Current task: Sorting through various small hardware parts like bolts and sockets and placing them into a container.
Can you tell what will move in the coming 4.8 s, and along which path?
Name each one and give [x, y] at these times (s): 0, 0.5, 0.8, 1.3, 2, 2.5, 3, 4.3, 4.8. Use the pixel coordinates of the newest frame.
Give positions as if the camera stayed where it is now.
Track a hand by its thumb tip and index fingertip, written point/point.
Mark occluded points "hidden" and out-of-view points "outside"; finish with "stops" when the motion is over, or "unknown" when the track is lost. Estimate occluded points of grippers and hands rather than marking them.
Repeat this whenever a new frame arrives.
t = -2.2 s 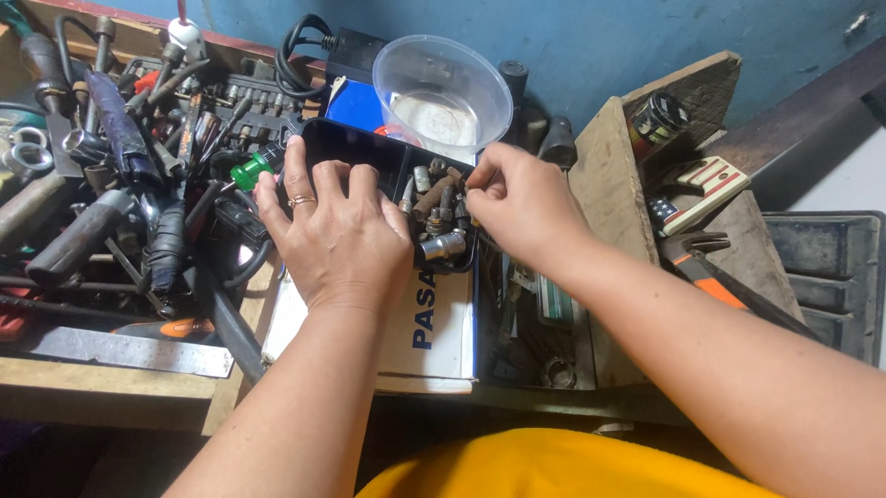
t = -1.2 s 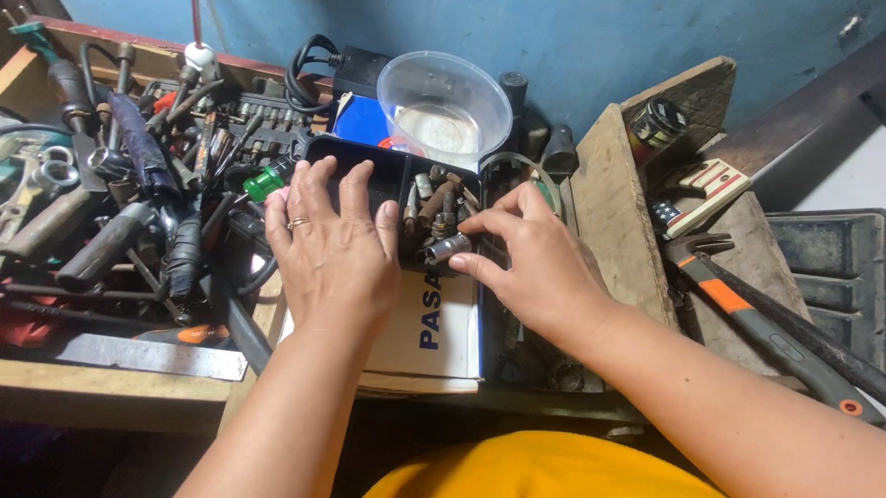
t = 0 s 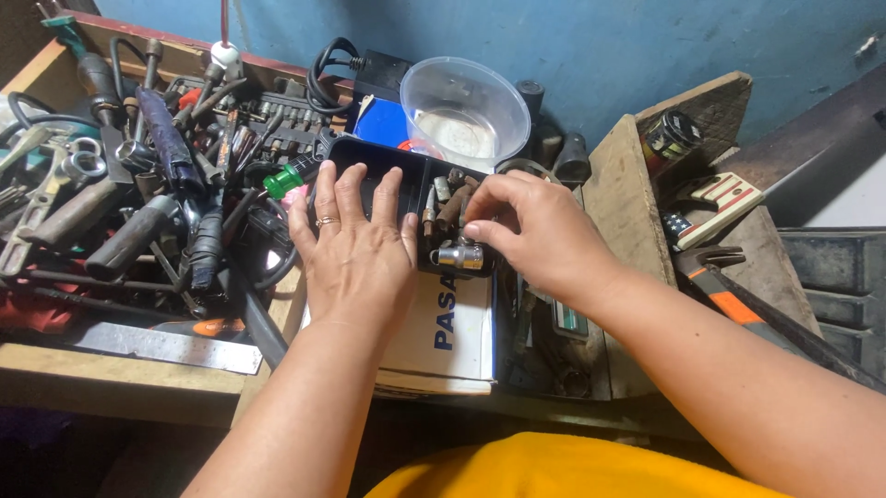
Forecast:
gray sensor with brass tip: hidden hidden hidden hidden [474, 224] [489, 192] [445, 212] stops
right hand: [471, 231]/[475, 221] [494, 214]/[487, 194] [456, 221]/[462, 193] [469, 232]/[471, 211] [486, 221]/[485, 206] [509, 163]/[504, 164] [450, 182]/[452, 184] [494, 198]/[472, 181] [494, 189]/[449, 181]

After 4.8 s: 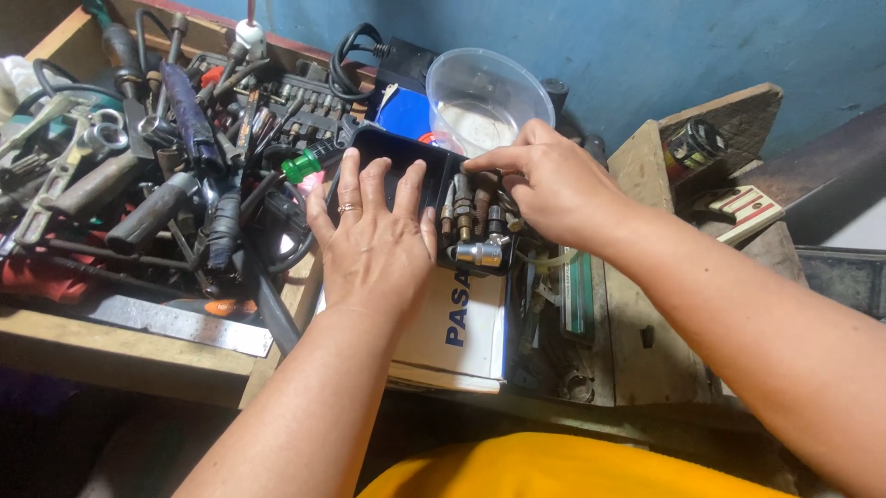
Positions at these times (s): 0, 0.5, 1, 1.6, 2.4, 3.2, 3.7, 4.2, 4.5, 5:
right hand: [517, 182]/[472, 172] [521, 202]/[523, 196] [517, 200]/[522, 196] [498, 230]/[502, 209] [515, 190]/[514, 184] [507, 233]/[503, 227] [504, 247]/[513, 242] [503, 239]/[505, 234] [522, 227]/[521, 219] [534, 234]/[507, 221]

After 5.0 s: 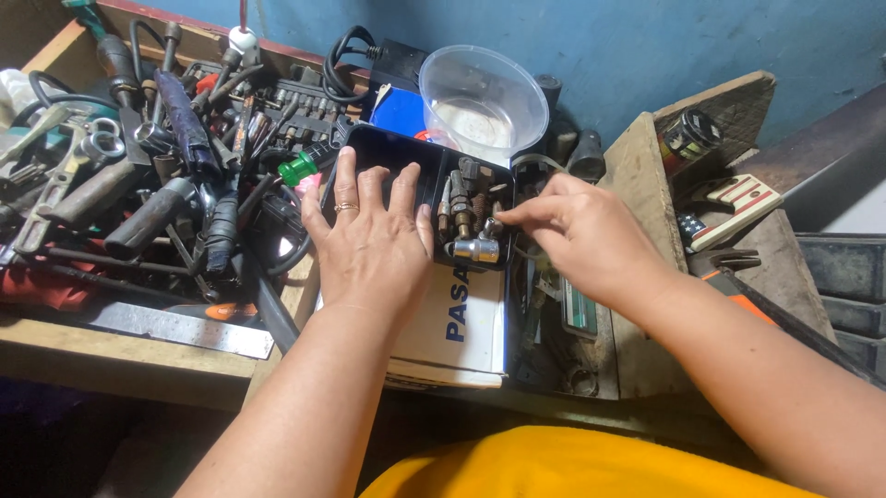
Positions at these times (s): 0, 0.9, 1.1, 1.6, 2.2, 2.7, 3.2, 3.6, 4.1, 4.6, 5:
chrome socket: [476, 250] [476, 250] [476, 250] [476, 250] [476, 250] [476, 250] [476, 250] [476, 250] [486, 246] [485, 244] [536, 173]
thin dark bolt: hidden hidden hidden [525, 176] [495, 203] [493, 208] [496, 205] [496, 205] [496, 205] [496, 205] hidden
right hand: [532, 228]/[505, 216] [522, 201]/[515, 191] [513, 203]/[514, 181] [538, 174]/[545, 178] [509, 223]/[501, 219] [509, 216]/[514, 212] [497, 231]/[510, 223] [503, 225]/[511, 216] [504, 254]/[503, 235] [495, 270]/[499, 239] [539, 192]/[551, 192]

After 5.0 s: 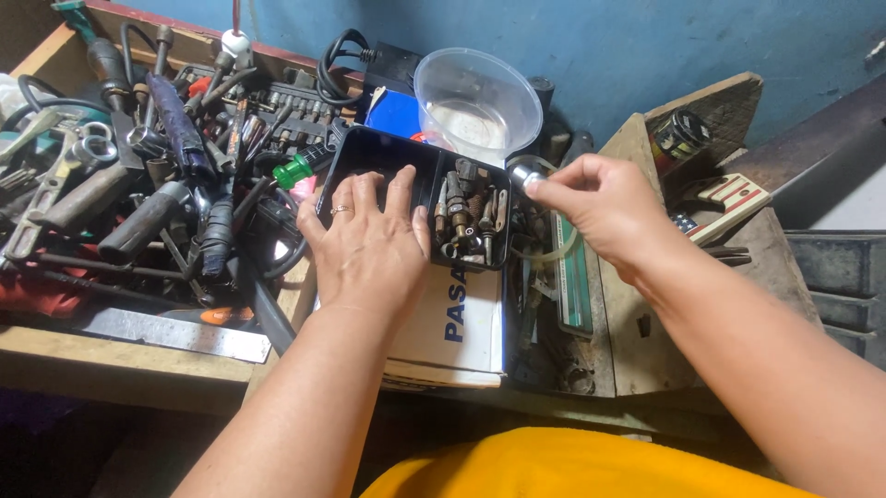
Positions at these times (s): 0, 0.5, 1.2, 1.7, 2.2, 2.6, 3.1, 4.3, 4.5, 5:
chrome socket: [527, 177] [499, 188] stops
silver bolt with collar: [487, 232] [487, 232] [487, 232] [489, 235] [490, 237] [490, 251] hidden [494, 245] stops
left hand: [417, 212]/[404, 168] [419, 212]/[404, 169] [421, 212]/[406, 170] [420, 210]/[407, 169] [419, 211]/[406, 170] [418, 211]/[405, 170] [418, 213]/[406, 173] [424, 213]/[412, 176] [428, 213]/[412, 177] [435, 212]/[409, 181]
right hand: [531, 196]/[542, 196] [484, 210]/[525, 203] [494, 217]/[489, 211] [479, 243]/[486, 229] [516, 224]/[519, 218] [494, 248]/[496, 236] [465, 257]/[488, 244] [513, 236]/[521, 235] [636, 210]/[633, 213] [671, 324]/[662, 302]

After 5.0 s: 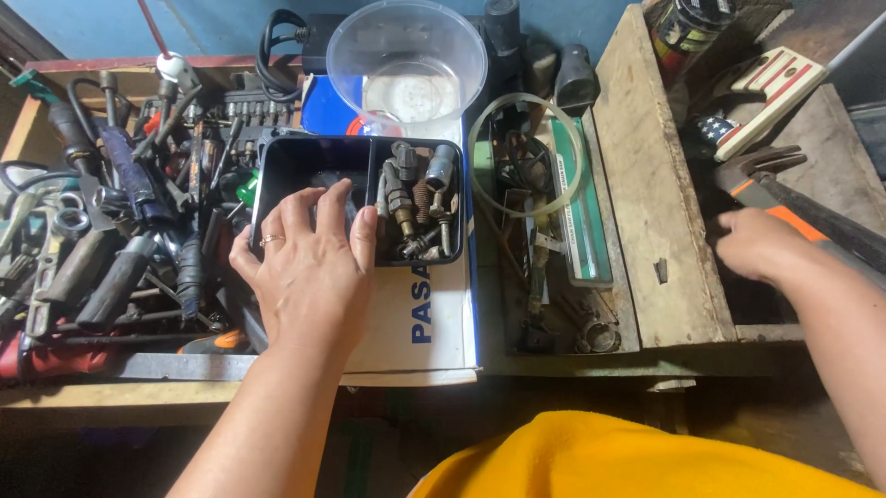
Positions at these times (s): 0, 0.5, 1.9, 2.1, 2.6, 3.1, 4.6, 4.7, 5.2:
right hand: [728, 244]/[717, 218] [686, 257]/[702, 252] [802, 173]/[786, 179] [759, 219]/[742, 222] [703, 249]/[713, 247] [704, 238]/[706, 236] [726, 249]/[719, 247] [738, 256]/[729, 244] [699, 233]/[716, 235]

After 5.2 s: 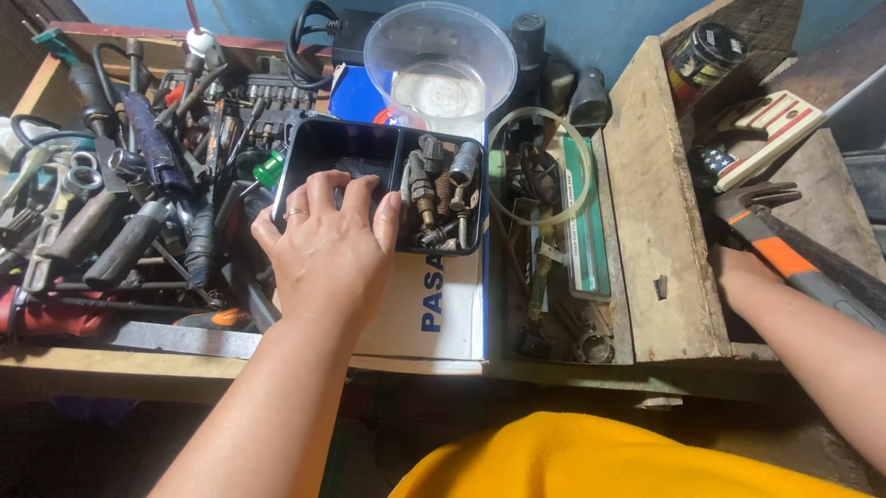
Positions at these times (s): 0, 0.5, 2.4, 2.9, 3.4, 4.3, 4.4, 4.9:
right hand: [698, 254]/[714, 258] [707, 259]/[725, 261] [741, 217]/[741, 195] [793, 251]/[776, 255] [706, 303]/[722, 301] [716, 307]/[728, 299] [723, 312]/[733, 301] [739, 289]/[730, 290]

